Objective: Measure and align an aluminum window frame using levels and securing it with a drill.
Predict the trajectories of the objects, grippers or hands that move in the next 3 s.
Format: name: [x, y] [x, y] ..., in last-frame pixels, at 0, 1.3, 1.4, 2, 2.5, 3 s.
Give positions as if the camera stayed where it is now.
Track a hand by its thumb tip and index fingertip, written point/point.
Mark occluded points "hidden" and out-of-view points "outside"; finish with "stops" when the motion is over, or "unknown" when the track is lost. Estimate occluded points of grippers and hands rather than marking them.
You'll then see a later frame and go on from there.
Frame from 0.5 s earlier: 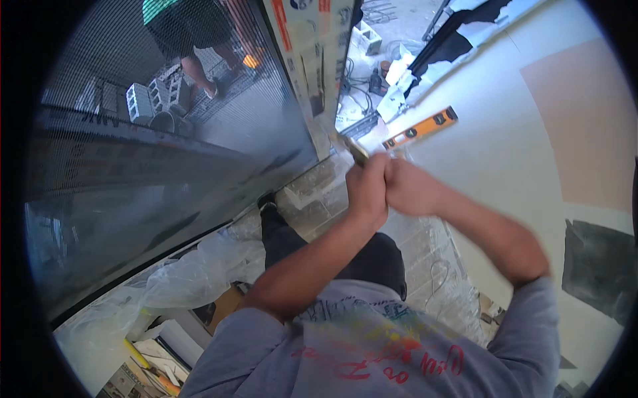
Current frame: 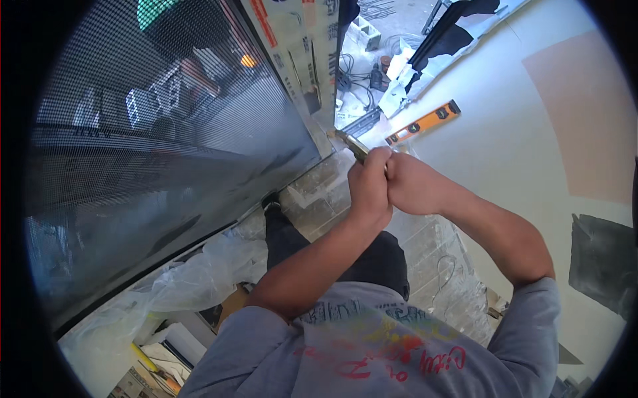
metal locking pliers: [356, 149] [357, 145] [365, 168] [358, 155] [490, 275] outside
small white frame piece: hidden [333, 118] [329, 130] [326, 122] [483, 225] [394, 397]
left hand: [390, 166]/[398, 174] [381, 152]/[380, 145] [389, 169]/[389, 167] [384, 157]/[390, 160] [484, 302]/[492, 274] outside
right hand: [382, 195]/[376, 184] [363, 166]/[359, 152] [374, 190]/[370, 176] [370, 185]/[364, 174] [471, 300]/[473, 291] outside

